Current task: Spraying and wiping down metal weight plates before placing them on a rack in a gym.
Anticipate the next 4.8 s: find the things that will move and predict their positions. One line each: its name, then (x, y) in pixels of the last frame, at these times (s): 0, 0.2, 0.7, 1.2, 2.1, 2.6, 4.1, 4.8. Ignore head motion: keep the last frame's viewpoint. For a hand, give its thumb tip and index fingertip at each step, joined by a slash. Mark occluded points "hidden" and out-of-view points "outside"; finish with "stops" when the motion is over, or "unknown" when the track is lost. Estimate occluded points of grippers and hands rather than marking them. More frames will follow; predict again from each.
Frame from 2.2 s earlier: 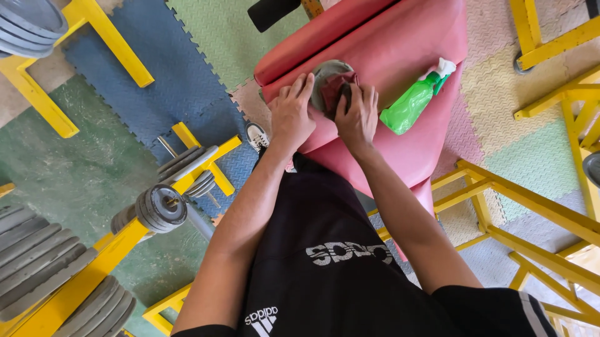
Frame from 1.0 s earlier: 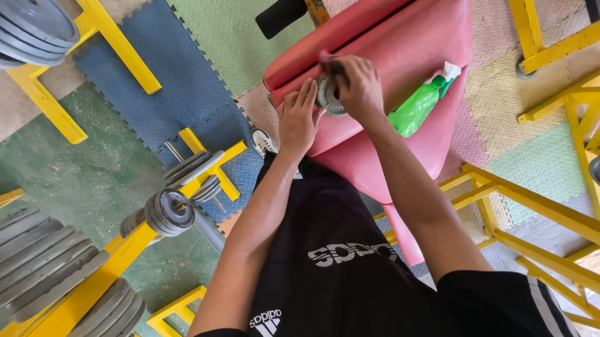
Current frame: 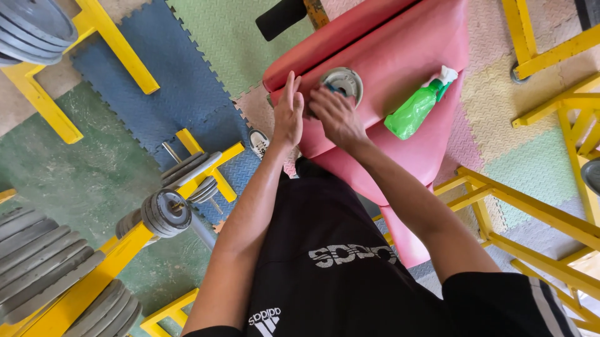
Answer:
small grey weight plate: (340, 88) (340, 88) (345, 95) (349, 97) (217, 209) outside outside (117, 334)
grey and red cleaning rag: (323, 99) (323, 74) (355, 92) (387, 63) (381, 79) stops
left hand: (299, 94)/(288, 72) (298, 94)/(290, 74) (330, 108)/(311, 74) (343, 121)/(360, 69) (258, 183)/(191, 180) (200, 308)/(169, 297) outside outside
right hand: (325, 115)/(314, 106) (327, 83)/(329, 68) (362, 98)/(361, 86) (373, 96)/(384, 62) (243, 171)/(243, 163) (185, 314)/(180, 302) outside outside/(134, 326)

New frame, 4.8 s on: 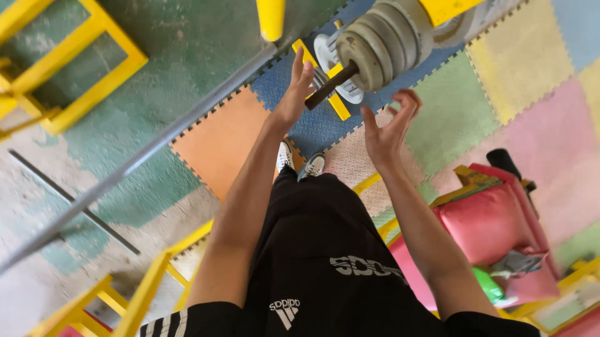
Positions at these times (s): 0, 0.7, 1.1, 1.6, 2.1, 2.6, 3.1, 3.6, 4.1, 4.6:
small grey weight plate: hidden (313, 84) (313, 84) (313, 84) (316, 85) (306, 97) (271, 118) (237, 111) (318, 136) (430, 189)
left hand: (304, 63)/(299, 46) (281, 112)/(276, 108) (280, 96)/(279, 95) (301, 90)/(297, 87) (312, 86)/(307, 77) (301, 104)/(300, 96) (262, 113)/(262, 116) (225, 101)/(225, 107) (309, 125)/(304, 116) (434, 183)/(434, 166)
right hand: (361, 108)/(396, 92) (313, 134)/(315, 124) (309, 111)/(313, 103) (313, 100)/(328, 90) (315, 97)/(327, 90) (304, 99)/(308, 97) (270, 117)/(276, 119) (247, 114)/(252, 117) (329, 150)/(329, 159) (426, 207)/(419, 208)

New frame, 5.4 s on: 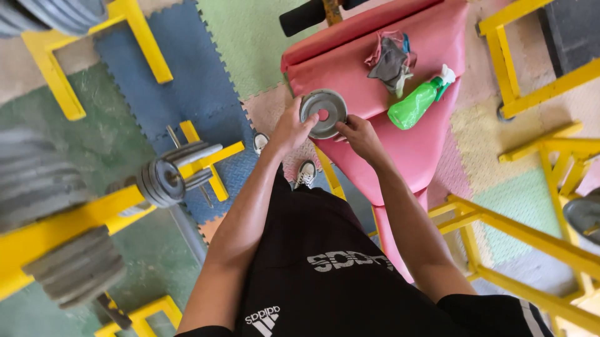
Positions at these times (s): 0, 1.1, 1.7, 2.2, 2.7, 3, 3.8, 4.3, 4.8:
small grey weight plate: (322, 114) (345, 75) (347, 69) stops
grey and red cleaning rag: (391, 62) (391, 62) (391, 62) (391, 62) (391, 62) (390, 58) (346, 101) (350, 104) (350, 70)
green spray bottle: (418, 101) (418, 101) (416, 100) (389, 96) (324, 113) (315, 119) (304, 115) stops
left hand: (317, 115)/(308, 98) (342, 78)/(342, 43) (357, 82)/(358, 57) (380, 87)/(370, 70) (342, 78)/(342, 76) (341, 84)/(334, 82) (322, 80)/(317, 65) (323, 78)/(317, 64) (328, 78)/(321, 63)
right hand: (338, 123)/(336, 126) (362, 92)/(362, 83) (410, 87)/(434, 75) (386, 91)/(408, 72) (343, 98)/(342, 79) (367, 68)/(384, 32) (322, 101)/(329, 77) (336, 101)/(335, 82) (338, 88)/(333, 72)

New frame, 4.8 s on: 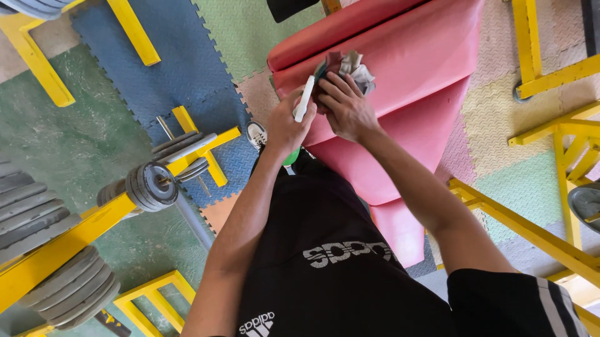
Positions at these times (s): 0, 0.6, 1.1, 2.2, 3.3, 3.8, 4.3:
grey and red cleaning rag: (344, 77) (340, 79) (346, 92) (353, 84) (347, 111) (407, 134) (415, 104)
green spray bottle: (295, 135) (294, 140) (294, 137) (297, 133) (310, 131) (380, 118) (390, 102)
left hand: (314, 104)/(307, 85) (310, 109)/(304, 89) (312, 110)/(307, 91) (315, 104)/(310, 85) (333, 99)/(325, 84) (413, 84)/(409, 89) (386, 104)/(382, 69)
right hand: (328, 106)/(322, 89) (312, 89)/(333, 66) (336, 125)/(323, 103) (340, 113)/(329, 96) (338, 118)/(335, 106) (380, 133)/(401, 104) (392, 108)/(418, 83)

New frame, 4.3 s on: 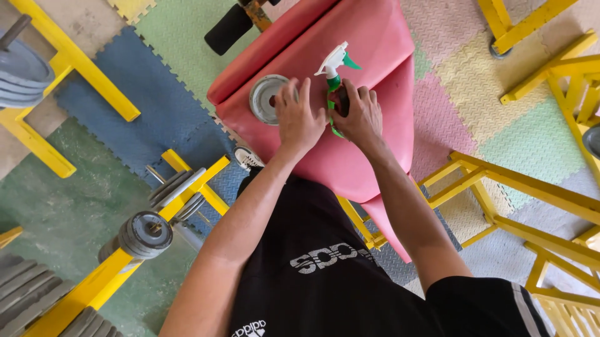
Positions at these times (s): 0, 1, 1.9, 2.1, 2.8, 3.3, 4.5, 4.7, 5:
small grey weight plate: (274, 99) (287, 92) (275, 102) (275, 102) (278, 104) (280, 105) (186, 185) (158, 236) (135, 333)
grey and red cleaning rag: (343, 105) (306, 104) (292, 118) (284, 103) (274, 92) (299, 122) (279, 108) stops
left hand: (322, 110)/(305, 79) (270, 78)/(274, 64) (253, 137)/(251, 102) (254, 135)/(251, 102) (263, 140)/(256, 111) (288, 139)/(265, 90) (197, 195)/(135, 195) (170, 247)/(101, 269) outside
right hand: (328, 112)/(345, 82) (297, 104)/(316, 87) (294, 139)/(275, 121) (279, 123)/(270, 98) (261, 112)/(248, 89) (299, 131)/(298, 107) (190, 187)/(187, 174) (164, 234)/(155, 224) (135, 326)/(127, 317)

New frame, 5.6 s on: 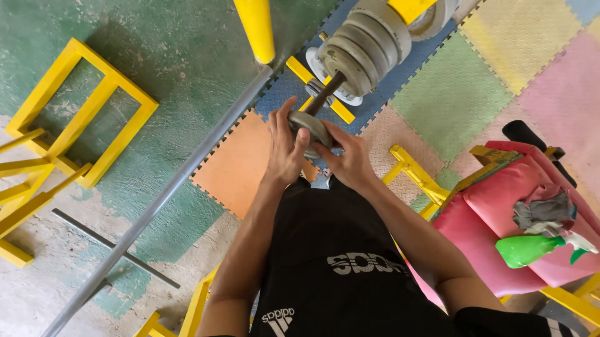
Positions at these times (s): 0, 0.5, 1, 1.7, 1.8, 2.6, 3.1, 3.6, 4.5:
small grey weight plate: (310, 131) (321, 97) (340, 77) (341, 85) (341, 85) (341, 85) (341, 85) hidden hidden
left hand: (306, 130)/(291, 99) (322, 95)/(306, 65) (330, 59)/(312, 33) (442, 86)/(453, 54) (464, 85)/(477, 54) (563, 49)/(576, 16) outside outside outside
right hand: (313, 146)/(317, 120) (323, 115)/(330, 90) (341, 89)/(379, 60) (428, 90)/(442, 70) (450, 86)/(463, 68) (565, 45)/(563, 29) outside outside outside

